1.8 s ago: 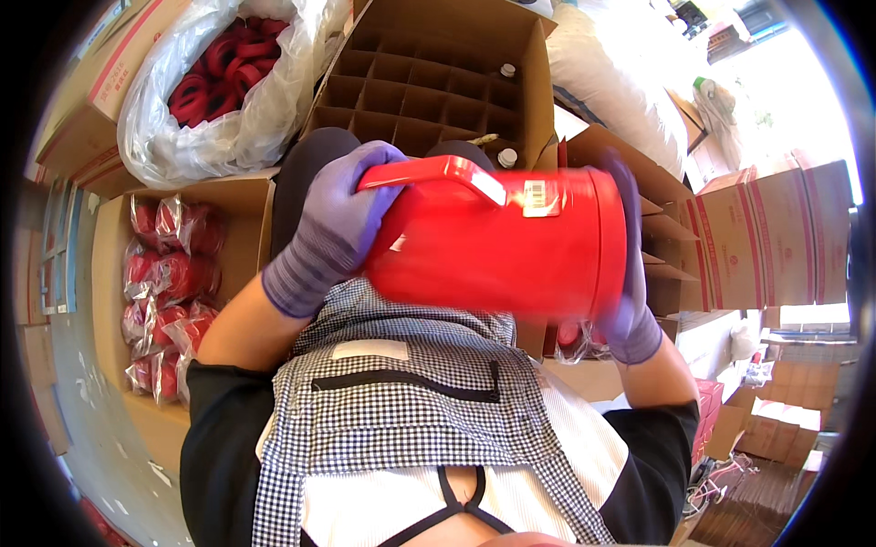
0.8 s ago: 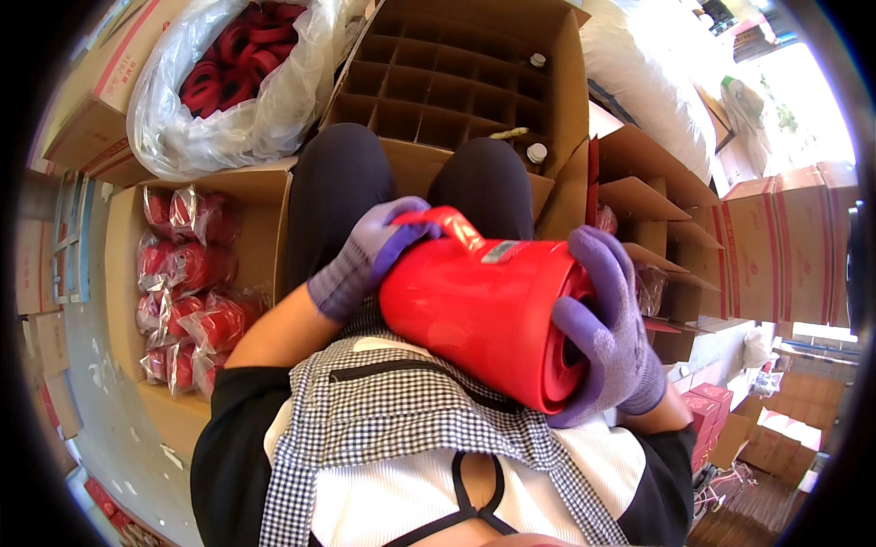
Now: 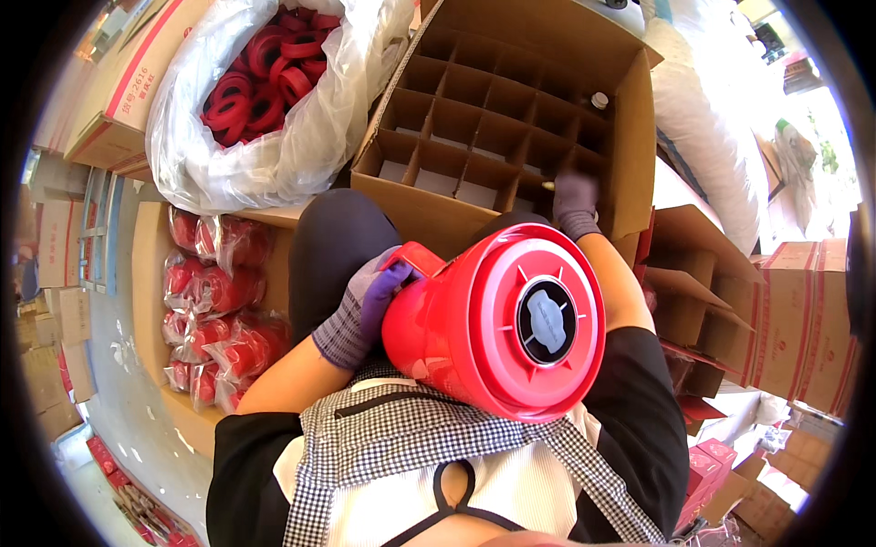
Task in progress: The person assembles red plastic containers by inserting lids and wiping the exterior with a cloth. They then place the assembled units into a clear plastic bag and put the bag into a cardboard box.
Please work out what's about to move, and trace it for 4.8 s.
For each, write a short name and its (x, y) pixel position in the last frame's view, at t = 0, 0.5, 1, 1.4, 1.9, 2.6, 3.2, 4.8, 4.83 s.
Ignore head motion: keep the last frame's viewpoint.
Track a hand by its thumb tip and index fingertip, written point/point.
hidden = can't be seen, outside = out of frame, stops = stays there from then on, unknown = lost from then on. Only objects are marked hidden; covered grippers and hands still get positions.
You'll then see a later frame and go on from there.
red thermos jug: (486, 321) (491, 387) (497, 396) (501, 408) (509, 351) (464, 268) (450, 305) (479, 305) (479, 305)
pronged tool with yellowish handle: (553, 186) (612, 453) (605, 486) (585, 505) (624, 391) (559, 202) hidden hidden hidden
clear plastic bag: (250, 345) (250, 345) (250, 345) (250, 345) (250, 345) (250, 345) (255, 349) (409, 65) (408, 66)
left hand: (406, 265)/(424, 268) (498, 302)/(505, 323) (477, 311)/(480, 327) (503, 323)/(506, 342) (437, 300)/(442, 296) (408, 371)/(400, 326) (233, 355)/(227, 358) (426, 134)/(410, 82) (417, 134)/(405, 84)
right hand: (561, 192)/(562, 176) (607, 464)/(599, 471) (584, 478)/(594, 459) (597, 508)/(567, 510) (607, 373)/(603, 366) (561, 202)/(560, 187) (471, 240)/(464, 187) (437, 101)/(428, 112) (431, 98)/(416, 109)

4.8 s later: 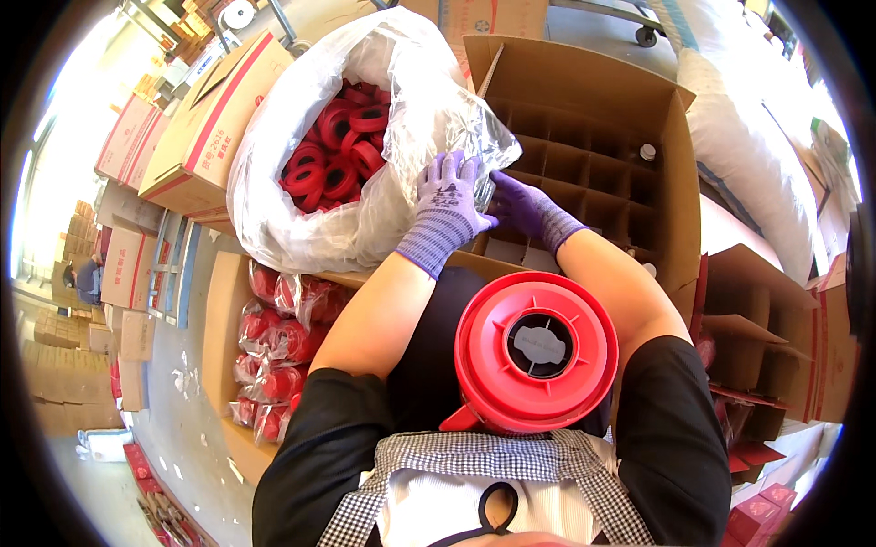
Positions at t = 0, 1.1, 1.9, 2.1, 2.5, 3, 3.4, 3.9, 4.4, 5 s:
red thermos jug: (534, 356) (534, 356) (534, 356) (534, 356) (526, 364) (521, 346) (770, 372) (788, 352) (765, 361) (728, 359)
clear plastic bag: (472, 141) (555, 277) (577, 377) (575, 368) (527, 360) (499, 395) (787, 392) (801, 349) (784, 362) (741, 362)
left hand: (486, 206)/(472, 159) (458, 414)/(450, 399) (520, 401)/(524, 366) (506, 370)/(505, 353) (425, 444)/(426, 435) (316, 442)/(318, 441) (389, 345)/(398, 335) (489, 347)/(500, 340) (505, 370)/(520, 358) (518, 380)/(530, 367)
right hand: (496, 171)/(484, 181) (576, 418)/(575, 401) (501, 446)/(498, 430) (498, 460)/(494, 444) (554, 489)/(544, 473) (529, 381)/(526, 368) (767, 426)/(775, 413) (810, 376)/(807, 382) (769, 376)/(767, 378) (736, 362)/(733, 361)

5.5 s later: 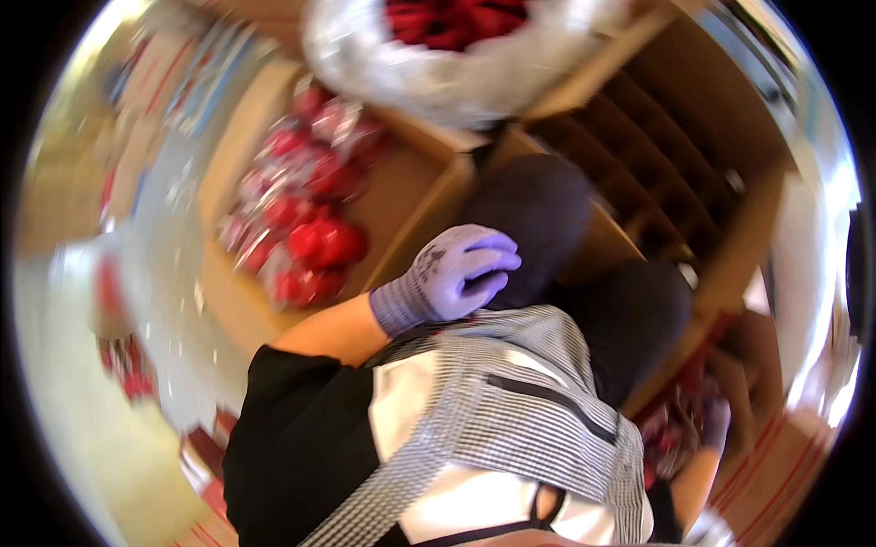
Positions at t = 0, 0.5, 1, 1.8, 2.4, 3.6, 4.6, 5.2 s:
red thermos jug: (328, 243) (347, 255) (317, 172) (471, 63) (453, 209) (451, 228) (470, 361) (567, 356)
red cup-shaped cap: (304, 242) (317, 242) (338, 243) (556, 156) (616, 162) (625, 165) stops
silver glass liner with white stopper: (734, 182) (734, 182) (734, 182) (734, 182) (734, 182) (746, 132) (608, 359) (629, 385)
left hand: (496, 280)/(508, 262) (346, 231)/(336, 228) (283, 211)/(293, 214) (437, 119)/(444, 109) (362, 241)/(350, 217) (459, 118)/(499, 124) (488, 217)/(525, 218) (522, 298)/(541, 256)
right hand: (709, 403)/(706, 403) (666, 325)/(674, 299) (463, 269)/(468, 219) (560, 201)/(532, 200) (622, 180)/(627, 139) (761, 141)/(775, 143) (633, 419)/(665, 330) (608, 416)/(650, 363)

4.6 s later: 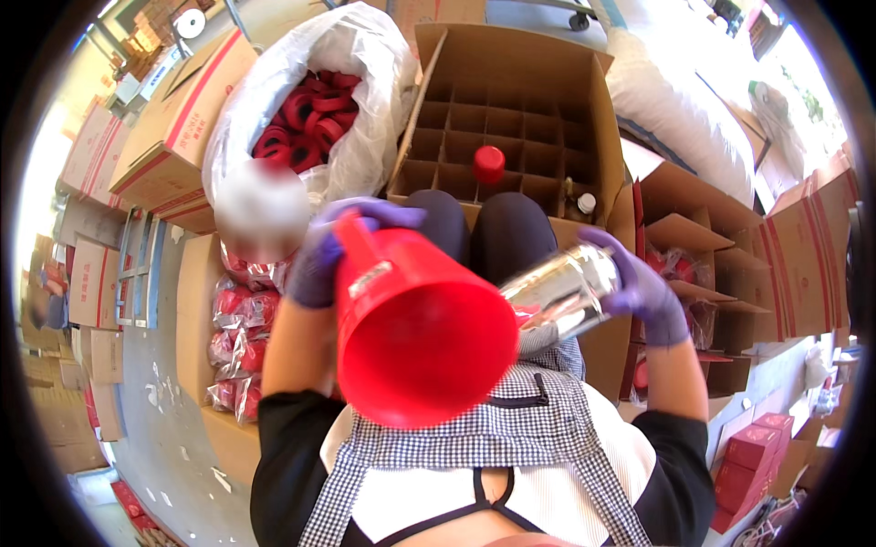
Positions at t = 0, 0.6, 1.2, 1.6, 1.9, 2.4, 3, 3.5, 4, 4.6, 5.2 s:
red thermos jug: (418, 325) (516, 307) (546, 309) (582, 334) (603, 313) (607, 307) (609, 304) (613, 306) (592, 253) (474, 216) (467, 218)
red cup-shaped cap: (489, 164) (489, 164) (489, 164) (489, 164) (489, 164) (489, 164) (536, 196) (542, 281) (475, 269) (467, 300) hidden
silver glass liner with white stopper: (558, 294) (599, 304) hidden hidden hidden hidden (534, 274) hidden hidden hidden (472, 216)
left hand: (366, 218)/(402, 219) (448, 285)/(446, 251) (544, 363)/(534, 236) (576, 411)/(601, 279) (599, 389)/(613, 266) (551, 219)/(551, 169) (534, 184)/(534, 168) (534, 310)/(535, 224) (479, 288)/(451, 196) (445, 297)/(444, 267) (320, 140)/(315, 153)
right hand: (600, 306)/(578, 237) (588, 328)/(595, 272) unknown

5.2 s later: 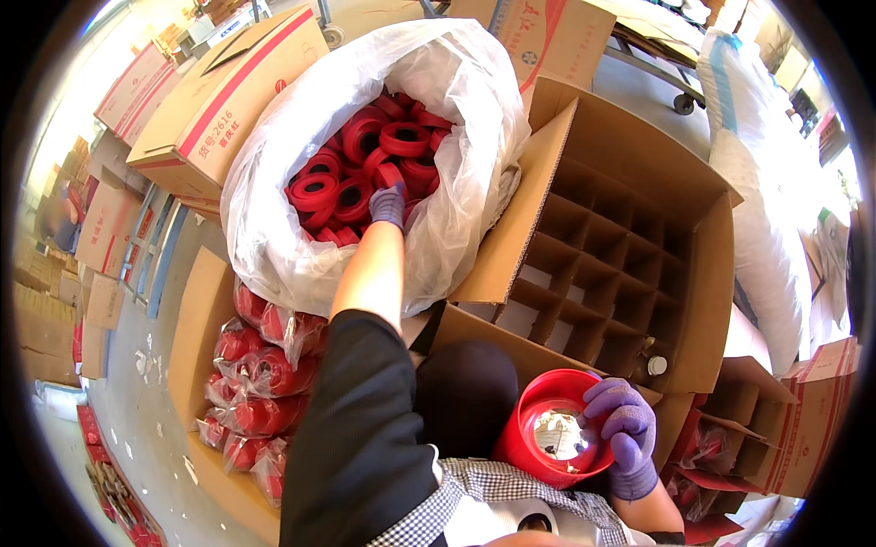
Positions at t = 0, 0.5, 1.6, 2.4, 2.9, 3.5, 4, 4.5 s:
red thermos jug: (554, 428) (568, 478) (568, 478) (568, 478) (559, 546) outside (585, 493) (602, 542)
silver glass liner with white stopper: (561, 433) (569, 493) (569, 493) (569, 493) hidden hidden hidden hidden
round red base with black center: (389, 179) (585, 278) (628, 342) (675, 515) (610, 538) (635, 514) (632, 521) outside
left hand: (413, 182)/(403, 191) (525, 311)/(543, 259) (614, 361)/(627, 308) (595, 546)/(666, 440) outside/(599, 532) (532, 466)/(557, 371) (577, 405)/(589, 379) (576, 533)/(580, 526)
right hand: (610, 443)/(612, 439) (608, 318)/(612, 262) (621, 352)/(653, 300) (691, 380)/(632, 381) (659, 522)/(668, 474) (684, 544)/(683, 500) outside/(649, 413) outside/(673, 513)

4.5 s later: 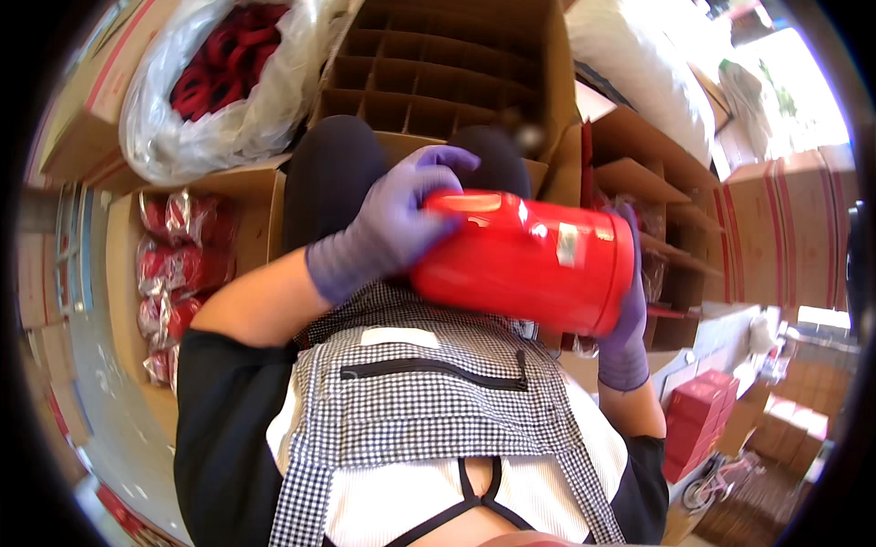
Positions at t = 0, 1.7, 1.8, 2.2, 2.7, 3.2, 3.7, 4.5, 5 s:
red thermos jug: (517, 260) (459, 293) (457, 292) (436, 226) (422, 224) (443, 271) (452, 273) (465, 286) (466, 286)
pronged tool with yellowish handle: (506, 117) (506, 117) (506, 117) (512, 116) (519, 115) (573, 281) (581, 283) (598, 307) (568, 299)
round red base with black center: (616, 273) (531, 314) (534, 306) (500, 212) (471, 211) (509, 278) (552, 280) (557, 294) (550, 303)
left hand: (467, 241)/(467, 232) (415, 210)/(419, 207) (410, 213)/(412, 211) (370, 185)/(380, 181) (362, 183)/(379, 174) (438, 182)/(458, 192) (414, 185)/(419, 194) (435, 201)/(456, 207) (461, 203)/(476, 215)
right hand: (618, 267)/(587, 218) (507, 376)/(508, 262) (506, 372)/(509, 254) (507, 109)/(524, 95) (529, 96)/(524, 105) (578, 292)/(560, 294) (596, 248)/(575, 266) (579, 342)/(582, 303) (588, 334)/(564, 318)

